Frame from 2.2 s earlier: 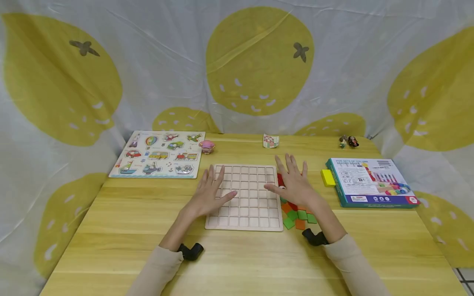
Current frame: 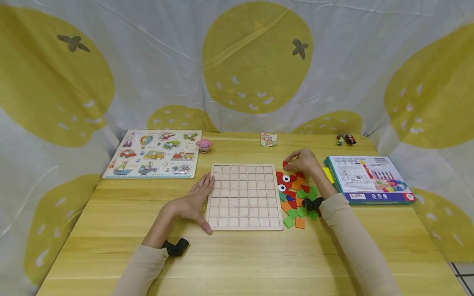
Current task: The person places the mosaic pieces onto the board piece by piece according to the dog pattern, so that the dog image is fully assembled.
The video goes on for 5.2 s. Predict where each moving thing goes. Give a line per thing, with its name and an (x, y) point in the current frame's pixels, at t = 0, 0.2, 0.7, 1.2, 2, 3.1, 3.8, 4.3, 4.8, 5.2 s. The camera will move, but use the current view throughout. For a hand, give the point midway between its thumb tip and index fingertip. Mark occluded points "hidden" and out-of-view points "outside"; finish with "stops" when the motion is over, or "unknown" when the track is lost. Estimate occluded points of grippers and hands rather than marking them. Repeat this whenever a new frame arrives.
red quarter-circle tile: (285, 164) (284, 163) (251, 168) (242, 168) stops
orange square tile: hidden hidden hidden (299, 181) hidden (299, 179) (293, 170) (293, 167) (249, 168) (236, 168)
right hand: (281, 166) (279, 166) (247, 170) (237, 170) (250, 165) (296, 180) (288, 171) (289, 168) (246, 169) (231, 170)

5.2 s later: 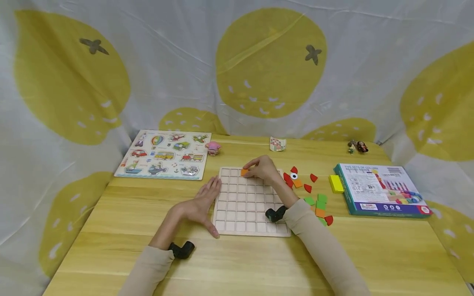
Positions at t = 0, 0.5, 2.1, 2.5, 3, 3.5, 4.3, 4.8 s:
red quarter-circle tile: (294, 170) (294, 170) (287, 167) (278, 164) (238, 174) (234, 172) stops
right hand: (239, 173) (238, 170) (283, 168) (274, 166) (234, 174) (229, 173) (275, 169) (290, 174)

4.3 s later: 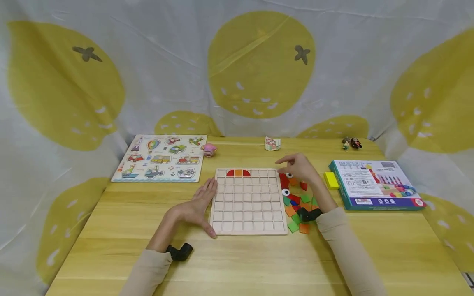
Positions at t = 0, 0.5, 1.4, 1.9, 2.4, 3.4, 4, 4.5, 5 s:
round eye tile: (290, 175) (289, 174) (291, 168) (235, 179) (229, 180) stops
right hand: (270, 168) (286, 173) (286, 169) (230, 180) (222, 181) (279, 169) stops

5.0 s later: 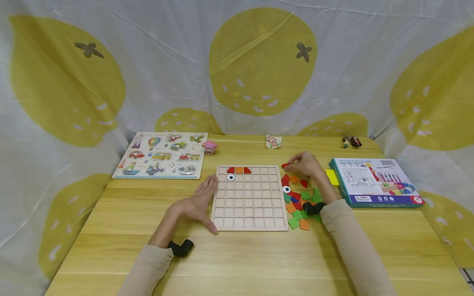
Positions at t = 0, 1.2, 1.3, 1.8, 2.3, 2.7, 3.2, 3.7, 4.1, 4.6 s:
red quarter-circle tile: (285, 165) (221, 177) stops
green square tile: (307, 195) (307, 195) (307, 195) (307, 195) (307, 194) (307, 194) (302, 188) (300, 183) (270, 176) (224, 184)
right hand: (280, 167) (217, 178) (217, 177) (257, 170) (302, 193) (304, 196) (299, 191) (298, 184) (267, 177) (221, 185)

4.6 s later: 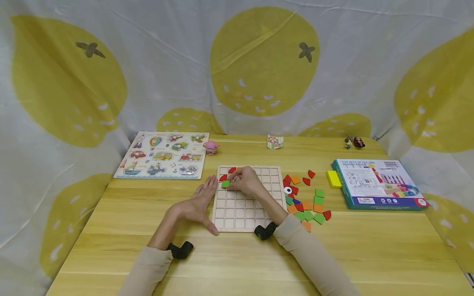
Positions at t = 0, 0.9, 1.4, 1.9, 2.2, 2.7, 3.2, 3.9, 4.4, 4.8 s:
red quarter-circle tile: (307, 182) (307, 182) (307, 182) (307, 182) (307, 182) (307, 182) (301, 184) (291, 182) (221, 194) (219, 194)
right hand: (222, 185) (218, 186) (287, 182) (303, 174) (302, 175) (300, 178) (298, 186) (284, 185) (219, 194) (216, 195)

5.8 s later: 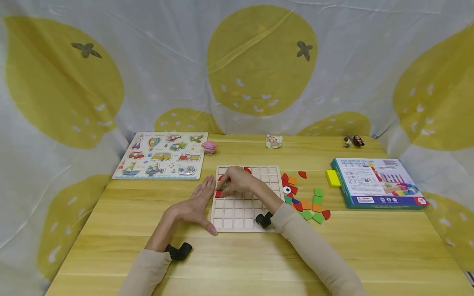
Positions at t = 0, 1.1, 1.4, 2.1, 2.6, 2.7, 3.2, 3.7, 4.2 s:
right hand: (213, 194) (213, 193) (214, 191) (282, 190) (285, 183) (286, 181) (295, 177) (301, 180) (290, 193)

